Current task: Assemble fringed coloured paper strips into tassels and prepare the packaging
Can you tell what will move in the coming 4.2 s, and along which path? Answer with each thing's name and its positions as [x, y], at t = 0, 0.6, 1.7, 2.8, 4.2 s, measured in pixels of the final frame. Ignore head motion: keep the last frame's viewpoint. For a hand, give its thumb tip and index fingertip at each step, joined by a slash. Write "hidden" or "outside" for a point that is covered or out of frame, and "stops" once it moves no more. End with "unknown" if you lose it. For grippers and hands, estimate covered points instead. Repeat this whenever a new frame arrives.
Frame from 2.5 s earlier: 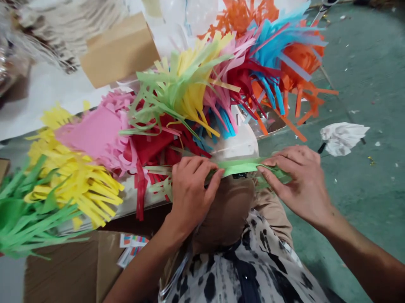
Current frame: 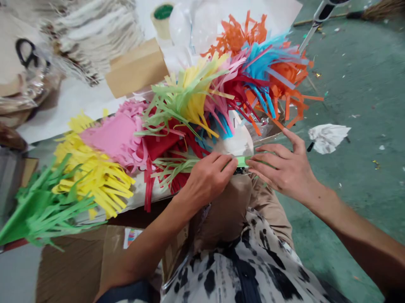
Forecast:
left hand: [231, 168]/[237, 164] [220, 162]/[217, 164] [216, 168]/[225, 164] [232, 161]/[231, 161] [217, 169]/[227, 161]
right hand: [254, 165]/[247, 166] [253, 158]/[258, 159] [275, 166]/[266, 161] [245, 159]/[245, 159] [252, 165]/[241, 162]

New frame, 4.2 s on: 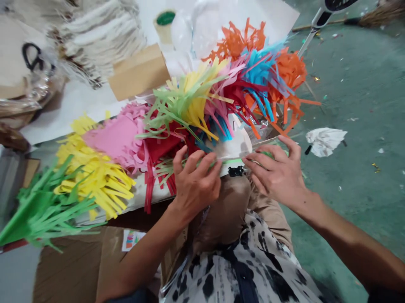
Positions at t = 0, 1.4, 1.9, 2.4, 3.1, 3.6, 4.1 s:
green fringed paper tassel: [233, 162] [251, 200] [247, 195] [222, 207] [180, 201] [188, 202] [220, 198]
left hand: [216, 171]/[226, 163] [286, 202]/[265, 195] [304, 179]/[281, 170] [218, 204]/[213, 194] [161, 193]/[170, 192] [168, 186]/[174, 186] [225, 185]/[222, 187]
right hand: [251, 167]/[241, 165] [275, 178]/[273, 183] [292, 151]/[289, 166] [220, 165]/[214, 165] [178, 80]/[179, 79] [159, 151]/[173, 154] [235, 174]/[229, 174]

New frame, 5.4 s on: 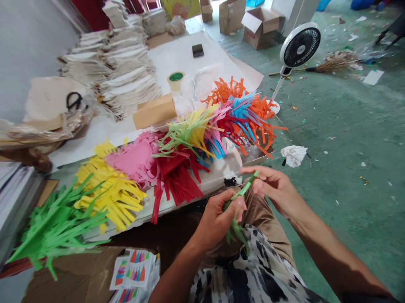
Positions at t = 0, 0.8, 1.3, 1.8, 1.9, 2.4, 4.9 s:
green fringed paper tassel: [237, 212] [148, 168] [174, 139] [176, 142] stops
left hand: [244, 198]/[245, 213] [162, 172]/[165, 159] [178, 162]/[187, 134] [113, 288]/[118, 265] outside outside/[161, 302] [263, 272]/[250, 271]
right hand: [252, 180]/[246, 178] [210, 208]/[193, 200] [222, 219]/[210, 220] outside outside [176, 294]/[177, 300] unknown

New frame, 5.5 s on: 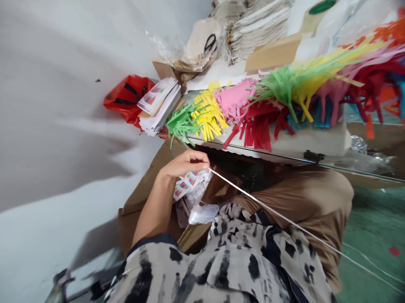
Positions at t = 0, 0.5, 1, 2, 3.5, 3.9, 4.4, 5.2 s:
white string: [278, 215] [321, 204] [396, 195] outside outside outside outside outside
orange fringed paper tassel: hidden hidden hidden outside outside outside [361, 136] [351, 137]
left hand: [213, 166]/[207, 171] [333, 215]/[312, 215] [387, 188]/[367, 191] outside unknown

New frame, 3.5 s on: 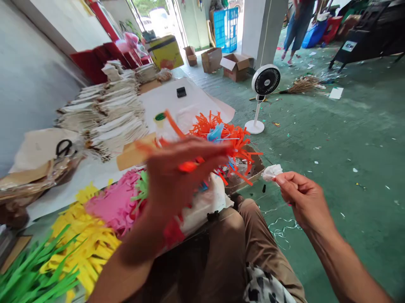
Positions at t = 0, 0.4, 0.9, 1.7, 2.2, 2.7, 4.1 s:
white string: [261, 174] [246, 186] [245, 188] [240, 189] [242, 189] [237, 186] [251, 193]
orange fringed paper tassel: [187, 160] [229, 193] [218, 208] [215, 211] [218, 214] [216, 210] [227, 222]
left hand: [233, 172]/[236, 162] [242, 193]/[240, 188] [237, 191]/[236, 188] [233, 188]/[233, 190] [234, 190]/[231, 190] [224, 183]/[225, 189] [238, 198]/[231, 192]
right hand: [278, 177]/[275, 182] [243, 185]/[241, 185] [238, 186]/[238, 189] [233, 187]/[234, 190] [236, 188]/[237, 189] [242, 186]/[242, 188] [237, 194]/[239, 197]

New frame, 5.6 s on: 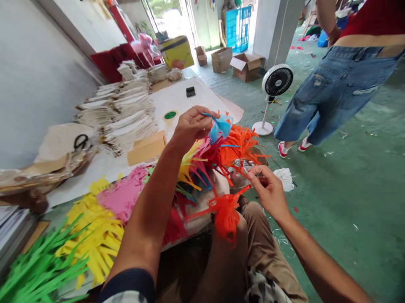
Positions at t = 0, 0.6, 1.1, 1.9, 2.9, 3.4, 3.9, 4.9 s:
white string: [247, 173] [254, 171] [252, 181] [235, 186] [247, 184] [249, 186] [248, 183] [250, 183]
orange fringed paper tassel: [227, 212] [229, 213] [229, 218] [228, 219] [230, 219] [231, 222] [230, 223] [224, 217]
blue fringed paper tassel: [220, 126] [238, 166] [241, 186] [228, 190] [233, 193] [234, 195] [233, 194] [228, 189]
left hand: [214, 123]/[211, 119] [240, 171]/[237, 162] [243, 186]/[241, 184] [233, 178]/[233, 182] [242, 188]/[240, 175] [241, 187]/[242, 182] [239, 181]/[240, 182] [230, 202]/[232, 192]
right hand: [248, 173]/[248, 176] [255, 174]/[255, 177] [248, 181]/[248, 182] [239, 188]/[238, 191] [243, 185]/[243, 188] [242, 186]/[245, 182] [242, 187]/[246, 179] [251, 173]/[253, 179]

